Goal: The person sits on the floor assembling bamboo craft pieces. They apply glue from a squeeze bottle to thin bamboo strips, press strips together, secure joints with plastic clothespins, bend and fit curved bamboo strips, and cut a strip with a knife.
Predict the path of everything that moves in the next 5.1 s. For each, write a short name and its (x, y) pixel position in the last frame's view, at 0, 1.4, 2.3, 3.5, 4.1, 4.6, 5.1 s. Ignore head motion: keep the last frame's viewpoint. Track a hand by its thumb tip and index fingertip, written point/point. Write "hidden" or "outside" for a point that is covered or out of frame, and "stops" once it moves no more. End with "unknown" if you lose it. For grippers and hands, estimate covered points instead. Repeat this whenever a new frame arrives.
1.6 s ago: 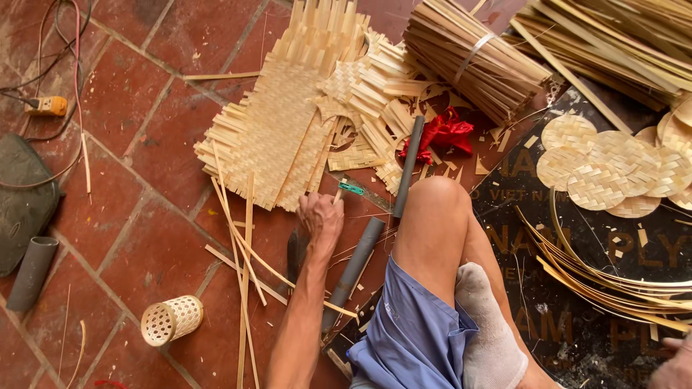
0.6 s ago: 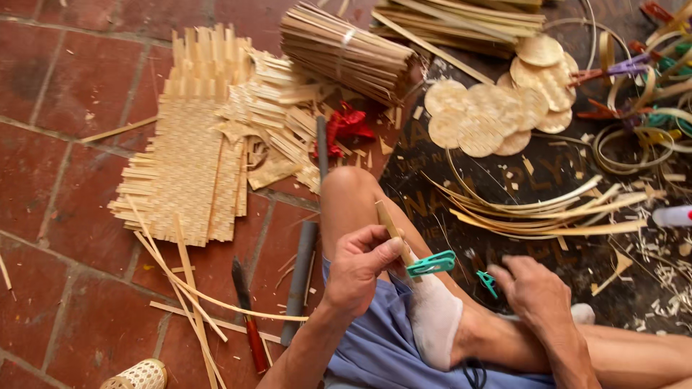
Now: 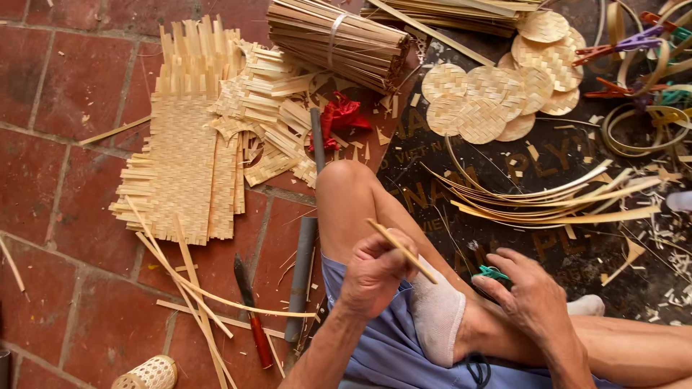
short flat bamboo strip: (402, 251) (457, 230) (450, 240) (447, 254) (481, 294) (479, 280) (471, 281)
gray plastic pipe with notched end: (318, 140) (435, 249) (442, 260) (439, 259) (487, 277) (476, 270) (467, 274)
left hand: (399, 254)/(407, 249) (438, 265)/(437, 221) (440, 264)/(439, 228) (449, 277)/(442, 237) (471, 302)/(468, 251) (470, 300)/(459, 253) (467, 300)/(456, 259)
right hand: (488, 268)/(499, 246) (457, 266)/(459, 241) (451, 272)/(457, 251) (464, 294)/(466, 281) (476, 296)/(484, 280) (471, 290)/(479, 277) (470, 289)/(472, 280)

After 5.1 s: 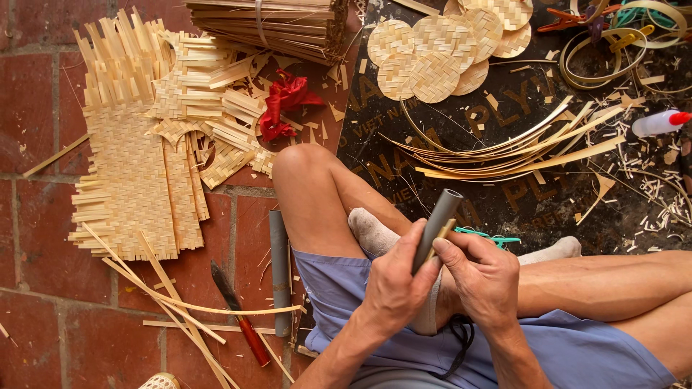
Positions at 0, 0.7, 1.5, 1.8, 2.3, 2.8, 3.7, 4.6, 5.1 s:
short flat bamboo strip: (441, 238) (409, 278) (330, 271) (315, 249) (189, 309) (245, 329) (363, 299) (477, 344) (457, 370)
gray plastic pipe with notched end: (434, 231) (419, 296) (395, 286) stops
knife with red handle: (240, 314) (240, 314) (240, 314) (240, 314) (240, 314) (240, 314) (513, 281) (472, 374) (645, 381)
long curved bamboo strip: (195, 307) (195, 307) (195, 307) (195, 307) (195, 307) (193, 316) (172, 298) stops
left hand: (438, 257)/(421, 218) (399, 274)/(437, 276) (329, 265)/(336, 255) (314, 247)/(321, 239) (201, 306)/(198, 312) (257, 326)/(242, 317) (346, 281)/(380, 289) (443, 365)/(442, 387) unknown
right hand: (443, 245)/(445, 236) (446, 254)/(425, 222) (396, 266)/(412, 234) outside/(677, 384) unknown

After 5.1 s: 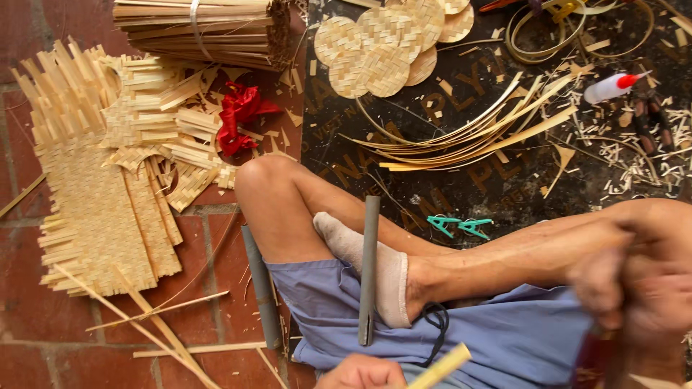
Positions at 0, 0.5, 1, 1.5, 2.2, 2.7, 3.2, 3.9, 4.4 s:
short flat bamboo strip: (436, 336) (424, 360) (445, 338) (454, 342) (423, 333) (413, 332) (401, 332) (448, 301) (447, 325)
knife with red handle: (605, 319) (590, 319) (462, 354) (466, 362) (534, 326) (582, 331) (453, 320) (495, 307) (447, 357)
right hand: (595, 284)/(576, 214) (603, 272)/(572, 237) (478, 358)/(440, 322) (483, 366)/(445, 331) (543, 300)/(516, 247) (562, 279)/(529, 254) (450, 289)/(422, 279) (482, 276)/(495, 263) (464, 359)/(435, 319)

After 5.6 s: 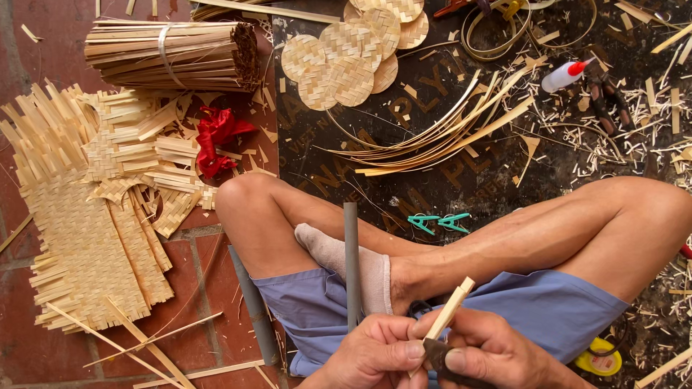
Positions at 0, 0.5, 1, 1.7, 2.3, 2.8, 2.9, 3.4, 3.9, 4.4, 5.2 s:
short flat bamboo strip: (443, 319) (412, 336) (413, 353) (370, 267) (415, 299) (404, 319) (406, 322) (410, 302) (400, 312) (402, 324) (357, 251)
knife with red handle: (449, 362) (513, 327) (554, 302) (441, 311) (426, 349) (477, 320) (426, 344) (423, 345) (487, 325) (546, 274) (483, 212)
left hand: (416, 348)/(431, 357) (390, 364)/(392, 374) (389, 388)/outside (379, 277)/(396, 278) (397, 316)/(404, 347) (379, 341)/(388, 368) (388, 336)/(401, 362) (385, 319)/(392, 341) (373, 341)/(377, 365) (380, 356)/(384, 378) (359, 278)/(353, 272)
right hand: (463, 357)/(431, 329) (509, 291)/(474, 241) (514, 288)/(488, 259) (451, 284)/(431, 286) (429, 335)/(398, 314) (478, 291)/(450, 254) (431, 325)/(401, 301) (421, 327)/(395, 307) (473, 275)/(442, 232) (557, 207)/(528, 187) (424, 197)/(424, 165)

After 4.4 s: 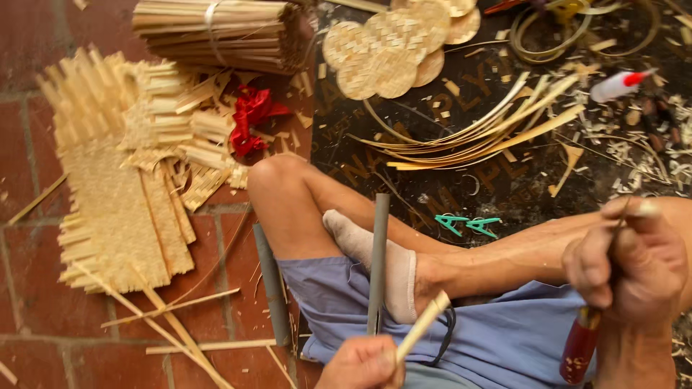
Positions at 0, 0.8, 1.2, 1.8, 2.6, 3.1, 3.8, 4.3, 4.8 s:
short flat bamboo strip: (421, 327) (381, 249) (377, 238) (376, 238) (376, 256) (385, 290) (397, 313) (398, 301) (397, 274)
gray plastic pipe with notched end: (378, 266) (378, 266) (378, 266) (377, 263) (373, 280) (374, 304) (379, 294) (373, 290) (357, 288)
knife with red handle: (595, 297) (522, 225) (501, 204) (495, 194) stops
left hand: (396, 356)/(398, 379) (382, 276)/(375, 269) (384, 259)/(372, 258) (383, 260)/(373, 260) (375, 260)/(381, 241) (377, 294)/(408, 278) (389, 319)/(417, 300) (390, 302)/(420, 284) (390, 275)/(417, 257)
right hand: (611, 229)/(580, 204) (464, 202)/(468, 170) (427, 204)/(434, 184) (370, 238)/(377, 221) (367, 241)/(379, 220) (398, 265)/(390, 225) (414, 286)/(403, 211) (444, 248)/(434, 205) (438, 231)/(428, 207)

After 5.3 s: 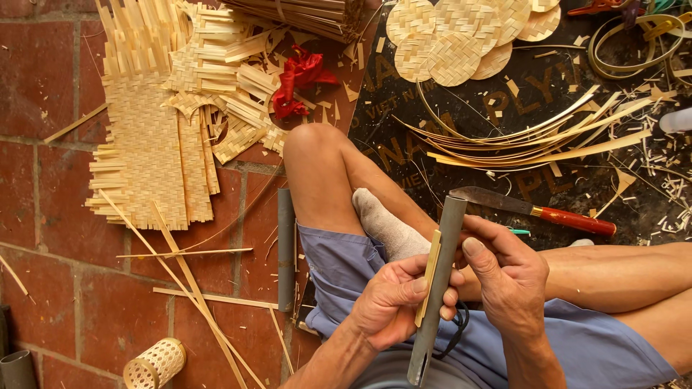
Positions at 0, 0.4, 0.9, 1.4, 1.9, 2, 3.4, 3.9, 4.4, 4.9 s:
short flat bamboo strip: (428, 279) (426, 280) (431, 291) (409, 262) (398, 256) (397, 256) (403, 261) (376, 231) (344, 225) (364, 239)
gray plastic pipe with notched end: (437, 291) (442, 292) (457, 296) (427, 262) (403, 253) (400, 252) (401, 264) (395, 237) (357, 235) (357, 235)
knife with red handle: (534, 211) (534, 211) (534, 211) (534, 211) (534, 211) (534, 211) (534, 211) (534, 211) (534, 211) (585, 198)
white glue bottle with red cap: (677, 121) (677, 121) (677, 121) (677, 121) hidden hidden (525, 242) outside hidden hidden
left hand: (424, 279)/(450, 263) (425, 284)/(449, 267) (430, 293)/(441, 276) (401, 250)/(436, 251) (389, 244)/(423, 235) (389, 245)/(421, 234) (405, 254)/(425, 239) (372, 239)/(372, 230) (334, 222)/(351, 214) (361, 245)/(369, 223)
right hand: (467, 243)/(463, 218) (455, 258)/(464, 217) (434, 276)/(473, 213) (691, 167)/outside (656, 119)/(647, 120) (653, 122)/(648, 121) (539, 271)/(563, 212) (691, 129)/outside (545, 209)/(564, 188) (513, 189)/(513, 177)

